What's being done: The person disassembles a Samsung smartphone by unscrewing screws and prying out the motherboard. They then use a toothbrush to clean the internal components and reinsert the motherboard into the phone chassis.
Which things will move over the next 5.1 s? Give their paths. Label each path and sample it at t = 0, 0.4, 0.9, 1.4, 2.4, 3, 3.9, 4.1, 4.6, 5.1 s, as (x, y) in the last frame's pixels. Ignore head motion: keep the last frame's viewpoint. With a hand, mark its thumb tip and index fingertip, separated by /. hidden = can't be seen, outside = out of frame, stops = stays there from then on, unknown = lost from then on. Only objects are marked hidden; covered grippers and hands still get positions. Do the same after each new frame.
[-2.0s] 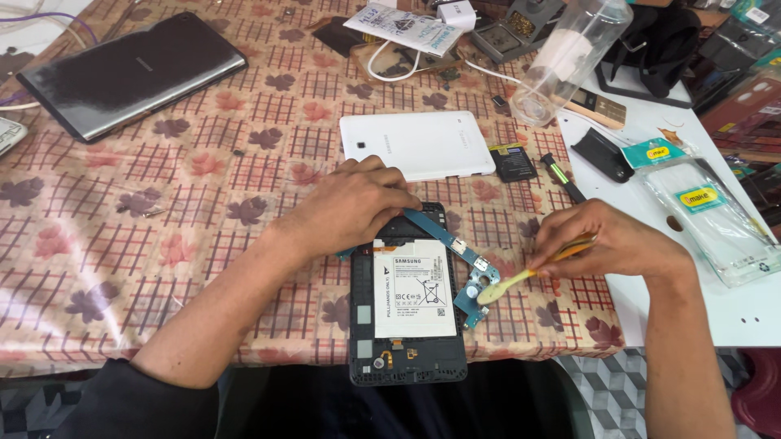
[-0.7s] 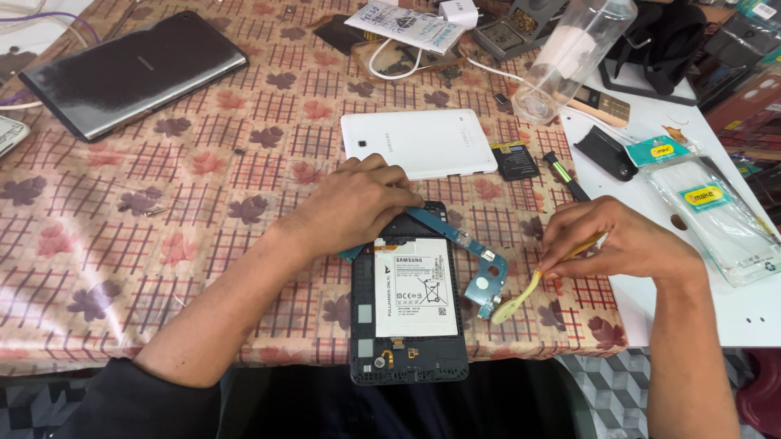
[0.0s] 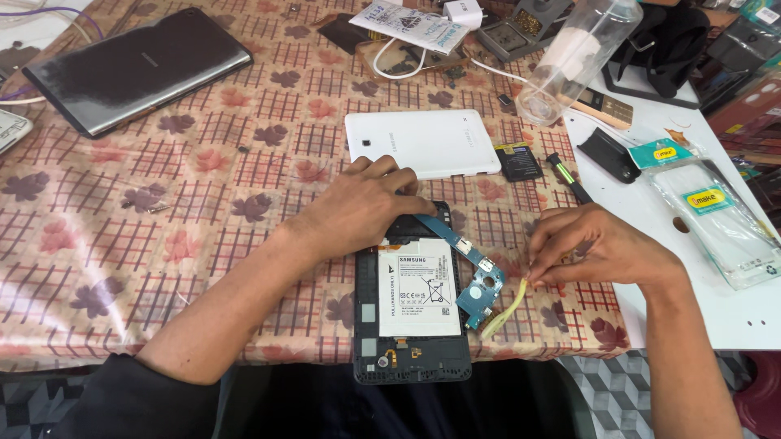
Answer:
yellow-orange toothbrush: (526, 279) (543, 260) (555, 243) (563, 245) (520, 260) (456, 201) (447, 197) (447, 199) (438, 198) (424, 230)
blue motherboard: (448, 234) (448, 234) (449, 232) (448, 231) (437, 237) (423, 255) (433, 240) (431, 244) (434, 223) (432, 210)
left hand: (400, 221)/(428, 214) (399, 223)/(428, 215) (396, 223)/(426, 215) (396, 216)/(428, 212) (407, 214)/(420, 180) (380, 239)/(405, 205) (383, 235)/(382, 189) (361, 249)/(377, 201) (347, 259)/(374, 205) (343, 271)/(371, 194)
right hand: (546, 288)/(533, 274) (559, 269)/(545, 254) (575, 247)/(557, 235) (582, 245)/(566, 234) (535, 268)/(523, 254) (473, 209)/(460, 196) (467, 208)/(453, 197) (463, 209)/(450, 197) (452, 212)/(448, 198) (442, 242)/(428, 230)

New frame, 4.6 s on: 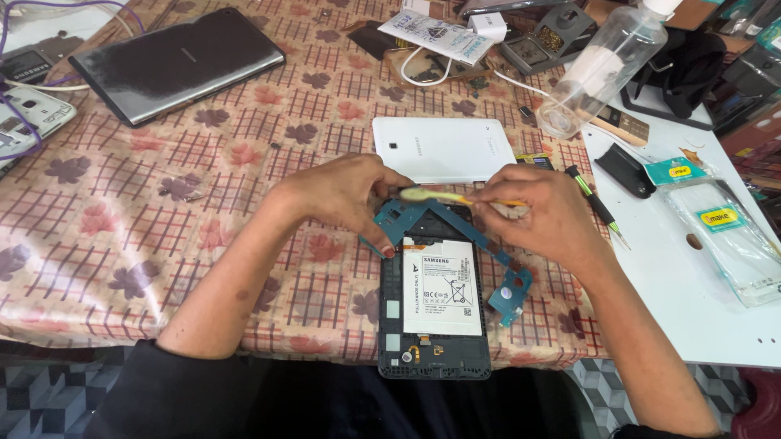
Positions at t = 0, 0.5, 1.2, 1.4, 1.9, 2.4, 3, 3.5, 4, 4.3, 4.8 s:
yellow-orange toothbrush: (466, 200) (453, 230) (448, 236) (445, 235) (454, 229) (484, 250) (489, 201) (479, 225) (477, 210) (470, 219) (524, 161)
blue motherboard: (461, 224) (459, 212) (459, 209) (459, 209) (465, 204) (464, 205) (470, 206) (467, 210) (463, 206) (466, 205) (475, 204)
left hand: (375, 254)/(401, 203) (370, 266)/(399, 192) (371, 256)/(380, 224) (370, 257)/(381, 222) (366, 230)/(402, 198) (396, 242)/(368, 218) (404, 239)/(381, 214) (398, 257)/(400, 195) (401, 257)/(411, 186) (405, 263)/(419, 191) (406, 258)/(415, 191)
right hand: (480, 214)/(476, 201) (470, 243)/(457, 230) (467, 245)/(461, 238) (463, 236)/(469, 236) (471, 234)/(472, 231) (502, 261)/(487, 247) (507, 215)/(502, 203) (496, 238)/(485, 227) (492, 225)/(483, 215) (484, 236)/(477, 226) (534, 176)/(531, 160)

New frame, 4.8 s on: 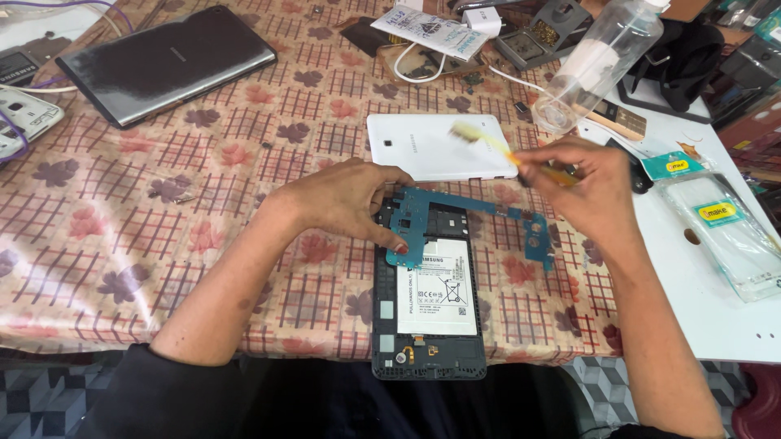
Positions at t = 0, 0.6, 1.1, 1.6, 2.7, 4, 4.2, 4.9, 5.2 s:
yellow-orange toothbrush: (514, 159) (532, 173) (524, 176) stops
blue motherboard: (466, 202) (464, 183) (452, 210) (359, 243) (366, 253) (385, 290) (385, 289) (384, 300) (382, 297)
left hand: (398, 259)/(406, 190) (398, 187)/(414, 159) (392, 174)/(403, 150) (348, 156)/(377, 174) (359, 162)/(374, 179) (415, 219)/(420, 202) (409, 220)/(416, 205) (374, 288)/(426, 203) (370, 286)/(422, 205)
right hand: (525, 173)/(522, 157) (535, 170)/(527, 168) (592, 285)/(536, 249) (450, 248)/(435, 228) (408, 267)/(421, 251) (420, 246)/(419, 232) (418, 252)/(419, 231) (437, 376)/(395, 238) (439, 376)/(398, 223)

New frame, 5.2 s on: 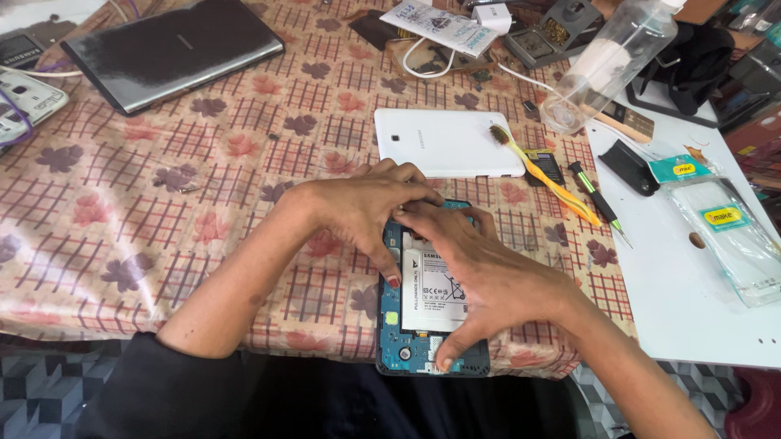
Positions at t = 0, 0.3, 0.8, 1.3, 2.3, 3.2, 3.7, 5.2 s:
yellow-orange toothbrush: (538, 173) (540, 169) (536, 177) (518, 214) (502, 191) (496, 192) (525, 203) (525, 203)
left hand: (379, 281)/(431, 201) (385, 289)/(431, 203) (385, 281)/(447, 203) (385, 280)/(432, 224) (399, 231)/(420, 204) (402, 234)/(427, 198) (400, 232)/(419, 214) (419, 228)/(404, 195)
right hand: (447, 373)/(409, 218) (535, 174)/(532, 135) (542, 199)/(536, 184) (540, 222)/(528, 207) (512, 200)/(504, 186) (508, 203)/(500, 176) (457, 224)/(427, 225) (443, 221)/(447, 199)

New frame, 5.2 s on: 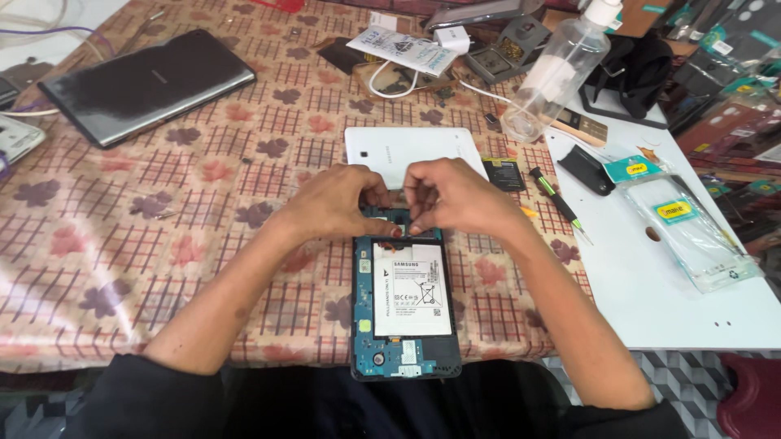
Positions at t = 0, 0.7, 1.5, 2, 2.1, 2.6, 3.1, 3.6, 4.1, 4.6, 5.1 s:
yellow-orange toothbrush: (525, 211) (525, 211) (525, 211) (525, 211) (525, 211) (525, 211) (525, 211) (525, 211) (525, 211) (464, 203) (495, 229)
black and green screwdriver: (556, 199) (579, 150) (428, 190) (412, 193) (409, 191) (388, 200) (432, 183) (528, 149) (580, 187) (554, 184) (554, 184)
left hand: (392, 236)/(378, 206) (393, 234)/(404, 225) (387, 231)/(398, 230) (384, 231)/(392, 231) (384, 231)/(394, 232) (386, 233)/(393, 226) (389, 231)/(398, 226) (394, 234)/(394, 226) stops
right hand: (416, 229)/(418, 208) (583, 189)/(601, 108) (426, 215)/(468, 151) (422, 217)/(449, 146) (423, 215)/(449, 141) (414, 219)/(437, 155) (432, 202)/(449, 159) (537, 196)/(559, 107) (587, 210)/(591, 172) (486, 216)/(471, 199) (509, 233)/(499, 219)

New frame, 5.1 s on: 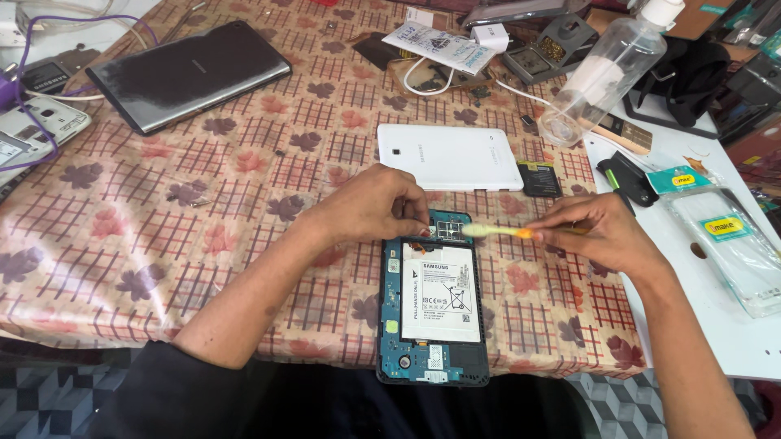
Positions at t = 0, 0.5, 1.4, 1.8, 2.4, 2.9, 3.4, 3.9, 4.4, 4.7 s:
yellow-orange toothbrush: (526, 233) (526, 232) (528, 231) (510, 217) (528, 217) (503, 221) (506, 222) (531, 227) stops
right hand: (540, 238)/(530, 223) (539, 241)/(530, 225) (543, 238)/(536, 225) (522, 231)/(513, 217) (534, 227)/(523, 213) (512, 232)/(505, 221) (516, 235)/(511, 224) (546, 241)/(539, 230) stops

